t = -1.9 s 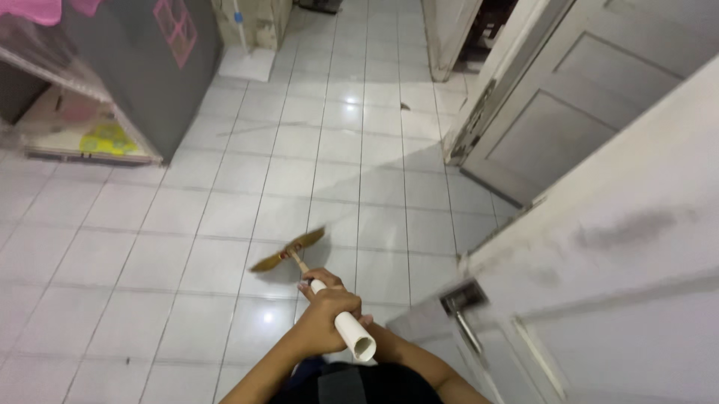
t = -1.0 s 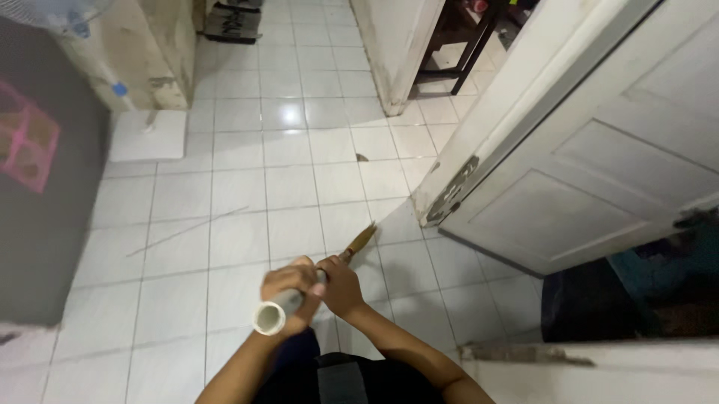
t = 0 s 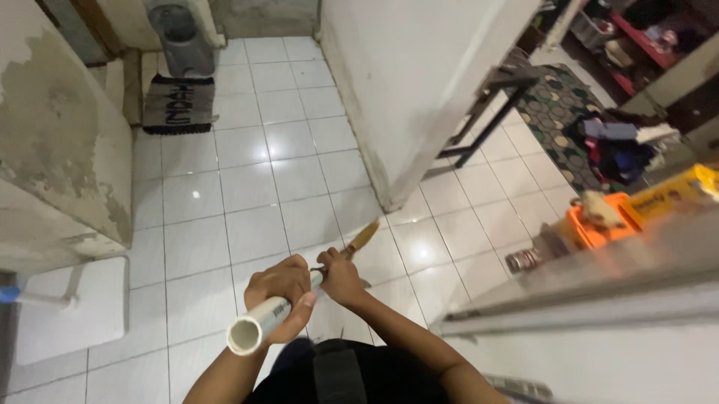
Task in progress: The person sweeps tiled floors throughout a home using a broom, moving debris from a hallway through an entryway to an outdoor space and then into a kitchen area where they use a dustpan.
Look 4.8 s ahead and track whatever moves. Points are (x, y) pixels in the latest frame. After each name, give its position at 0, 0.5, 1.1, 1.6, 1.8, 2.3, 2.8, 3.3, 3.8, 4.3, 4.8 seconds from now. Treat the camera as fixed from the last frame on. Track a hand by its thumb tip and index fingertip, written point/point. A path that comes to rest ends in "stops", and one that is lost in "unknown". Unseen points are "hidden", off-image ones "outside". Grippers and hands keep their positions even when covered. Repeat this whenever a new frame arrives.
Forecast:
straw broom with white pipe handle: (319, 274) (280, 65) outside outside outside outside outside outside outside outside outside
left hand: (310, 290)/(290, 311) (280, 59)/(264, 56) outside outside outside outside outside outside outside outside outside
right hand: (322, 273)/(320, 265) (271, 103)/(268, 97) (252, 11)/(252, 14) outside outside outside outside outside outside outside outside

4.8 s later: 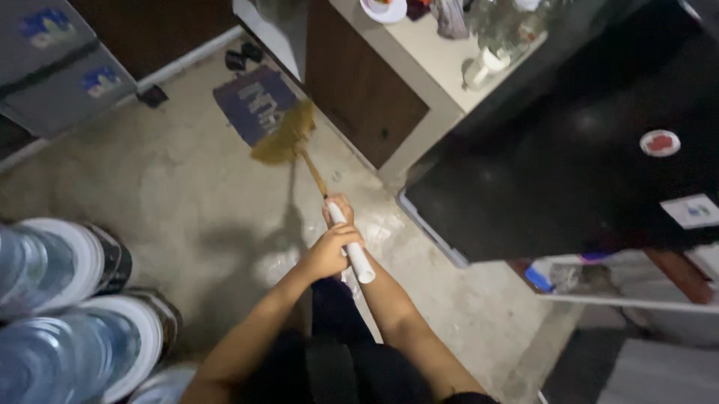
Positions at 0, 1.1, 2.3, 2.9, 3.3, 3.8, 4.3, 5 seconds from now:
straw broom with white pipe handle: (324, 191) (194, 43) (66, 126) (246, 228) (363, 189) (395, 201) (461, 214) (457, 339)
left hand: (354, 253)/(363, 244) (239, 76)/(235, 64) (129, 97)/(117, 99) (258, 141)/(260, 152) (404, 104)/(409, 131) (409, 186)/(420, 178) (441, 111)/(464, 110) (444, 277)/(451, 282)
right hand: (324, 204)/(328, 199) (211, 93)/(203, 79) (118, 163)/(120, 158) (285, 224)/(276, 221) (356, 198)/(362, 208) (380, 199)/(388, 211) (435, 203)/(445, 208) (433, 311)/(429, 318)

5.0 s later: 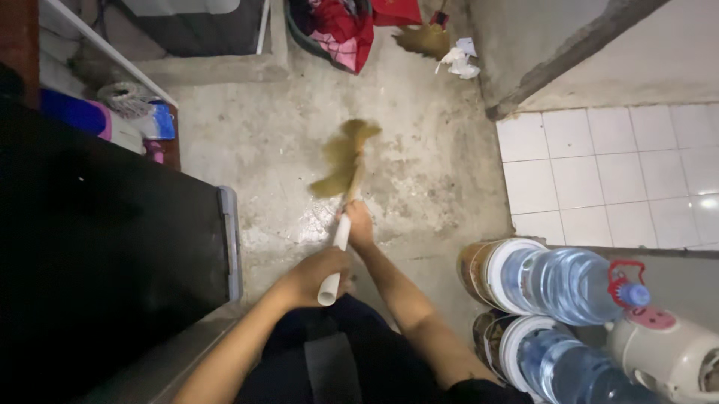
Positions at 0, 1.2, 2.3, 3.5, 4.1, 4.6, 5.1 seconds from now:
straw broom with white pipe handle: (351, 200) (348, 60) outside outside outside outside outside
short straw broom with bamboo handle: (433, 31) (433, 31) (433, 31) outside outside outside outside
left hand: (348, 287)/(344, 277) (295, 73)/(280, 64) outside outside outside outside outside
right hand: (332, 217)/(339, 215) (326, 100)/(332, 104) outside outside unknown

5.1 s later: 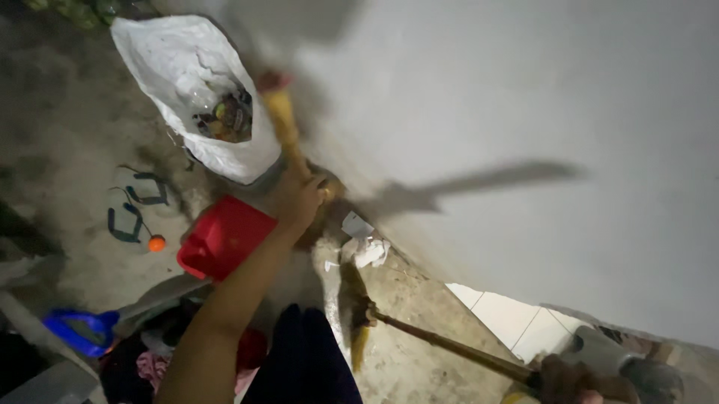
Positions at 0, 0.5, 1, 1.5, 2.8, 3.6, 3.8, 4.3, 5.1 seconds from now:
straw broom with white pipe handle: (483, 359) (445, 269) (483, 309) (523, 362) (519, 389) (475, 398) outside outside outside
short straw broom with bamboo handle: (301, 168) (225, 189) (222, 197) (309, 171) (321, 157) (317, 171) stops
red dustpan with long blue-grip handle: (225, 238) (225, 238) (225, 238) (225, 238) (225, 238) (236, 244) (235, 245) (259, 270) (287, 304)
left hand: (321, 184)/(321, 176) (248, 219)/(248, 211) (251, 231)/(243, 218) (326, 202)/(339, 175) (341, 173)/(342, 155) (169, 286)/(177, 281) (179, 288)/(185, 285) (210, 315)/(213, 318) (277, 318)/(278, 331)
right hand: (586, 342)/(578, 350) (497, 256)/(498, 267) (550, 303)/(547, 316) (597, 382)/(584, 386) (564, 399)/(559, 402) (486, 396)/(480, 397) outside outside outside

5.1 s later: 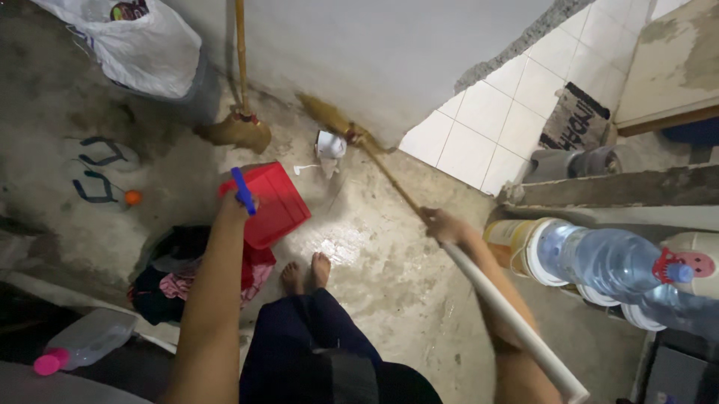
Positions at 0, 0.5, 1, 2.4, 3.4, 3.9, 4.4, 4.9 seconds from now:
straw broom with white pipe handle: (421, 214) (434, 239) (396, 278) (411, 220) (373, 275) (463, 268) (403, 280) (418, 237)
red dustpan with long blue-grip handle: (267, 204) (263, 204) (260, 203) (255, 197) (249, 195) (258, 195) (253, 198) (193, 186)
crumpled white paper scraps: (329, 151) (295, 193) (286, 194) (244, 199) (241, 195) (248, 199) (247, 201) (181, 199)
left hand: (244, 177)/(248, 184) (232, 177)/(230, 182) (238, 188)/(236, 191) (215, 179)/(222, 186) (209, 168)/(221, 177) (210, 165)/(223, 177) (224, 179)/(227, 183) (93, 209)/(98, 213)
right hand: (429, 234)/(421, 208) (447, 262)/(437, 235) (403, 290)/(398, 269) (414, 240)/(409, 220) (387, 280)/(382, 263) (470, 289)/(469, 269) (414, 294)/(410, 291) (425, 245)/(420, 244)

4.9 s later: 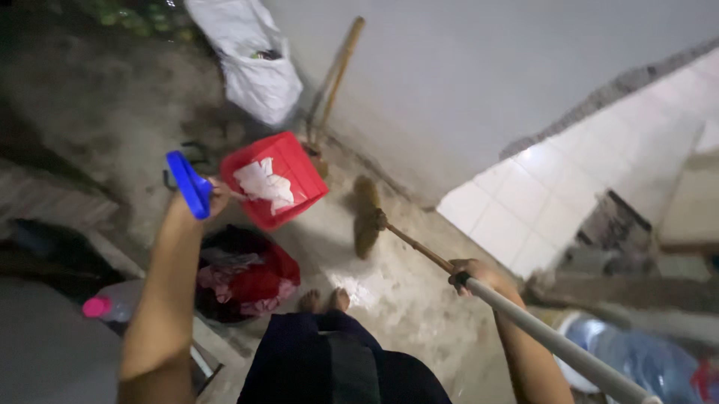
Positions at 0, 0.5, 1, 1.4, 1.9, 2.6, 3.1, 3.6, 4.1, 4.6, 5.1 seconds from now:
straw broom with white pipe handle: (447, 267) (416, 237) (407, 254) (407, 264) (407, 272) (404, 264) (402, 263) (433, 255) (458, 253) (451, 212) (450, 177)
red dustpan with long blue-grip handle: (273, 180) (179, 92) outside outside outside outside outside (154, 73) (297, 181) (371, 181) (382, 165)
crumpled white paper scraps: (264, 184) (165, 97) outside outside (195, 7) hidden hidden hidden hidden hidden hidden
left hand: (204, 173)/(206, 177) (34, 113)/(55, 130) (184, 66)/(183, 76) (271, 106)/(243, 75) (297, 127)/(259, 99) (296, 140)/(258, 113) (263, 146)/(228, 114) (130, 227)/(123, 218) (242, 219)/(247, 221) (383, 155)/(378, 158) (408, 149)/(401, 145)
right hand: (453, 275)/(448, 275) (418, 243)/(415, 243) (408, 257)/(402, 254) (411, 268)/(409, 268) (408, 278)/(402, 272) (408, 268)/(404, 271) (406, 279)/(405, 273) (439, 258)/(433, 247) (472, 245)/(467, 250) (475, 198)/(469, 203) (471, 163)/(463, 164)

